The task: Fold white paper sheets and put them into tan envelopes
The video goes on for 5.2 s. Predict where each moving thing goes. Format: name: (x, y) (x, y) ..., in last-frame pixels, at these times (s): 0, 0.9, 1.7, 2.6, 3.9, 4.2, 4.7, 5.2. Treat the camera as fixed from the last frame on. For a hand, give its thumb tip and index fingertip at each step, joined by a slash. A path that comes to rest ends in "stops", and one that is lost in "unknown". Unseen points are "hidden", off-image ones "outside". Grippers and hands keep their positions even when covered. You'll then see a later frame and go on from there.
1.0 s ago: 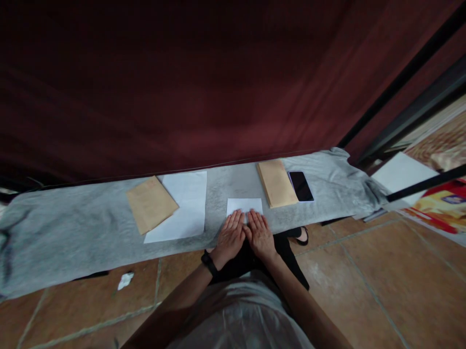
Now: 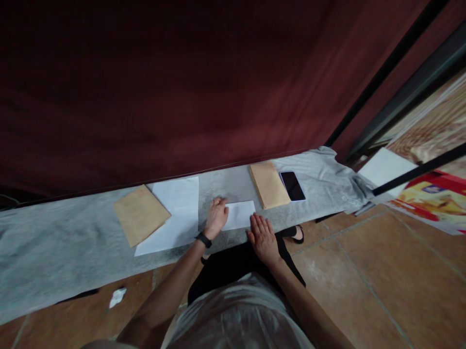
left hand: (226, 209)/(230, 205) (224, 211)/(222, 212) (227, 215)/(224, 214) (237, 221)/(231, 207) (236, 233)/(238, 221) (240, 238)/(243, 228) (240, 235)/(241, 221) (240, 221)/(240, 208)
right hand: (249, 233)/(251, 217) (257, 213)/(253, 211) (236, 230)/(235, 216) (238, 230)/(238, 216) (228, 218)/(225, 210) (225, 215)/(219, 208) (240, 217)/(243, 203) (241, 228)/(242, 213)

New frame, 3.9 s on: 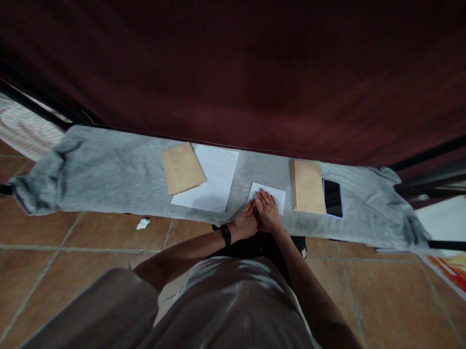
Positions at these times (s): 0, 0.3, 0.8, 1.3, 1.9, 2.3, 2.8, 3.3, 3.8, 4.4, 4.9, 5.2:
left hand: (259, 219)/(264, 209) (262, 225)/(266, 217) (264, 223)/(268, 210) (268, 211)/(271, 198) (260, 202)/(257, 188) (252, 208)/(257, 197) (255, 196)/(256, 197) (257, 194)/(254, 193) (252, 195)/(249, 185) (265, 203)/(263, 187) (258, 216)/(261, 200) (259, 221)/(261, 203)
right hand: (258, 203)/(255, 193) (254, 198)/(250, 190) (269, 206)/(276, 194) (267, 217)/(272, 203) (267, 216)/(273, 203) (268, 215)/(273, 204) (282, 208)/(278, 205) (285, 191)/(282, 189) (263, 207)/(268, 196) (264, 209)/(267, 196) unknown

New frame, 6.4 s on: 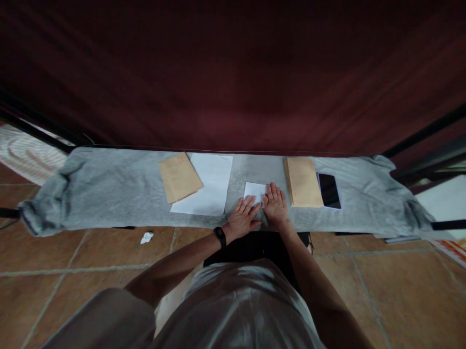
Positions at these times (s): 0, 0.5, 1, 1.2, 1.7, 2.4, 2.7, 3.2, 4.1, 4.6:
left hand: (260, 224)/(261, 205) (259, 222)/(259, 204) (267, 207)/(265, 193) (269, 203)/(265, 188) (258, 198)/(255, 184) (259, 199)/(258, 185) unknown
right hand: (265, 197)/(269, 186) (262, 208)/(263, 196) (264, 211)/(264, 197) (264, 210)/(264, 196) (262, 208)/(264, 195) (264, 197)/(268, 187) (268, 196)/(276, 186) (262, 207)/(267, 196) stops

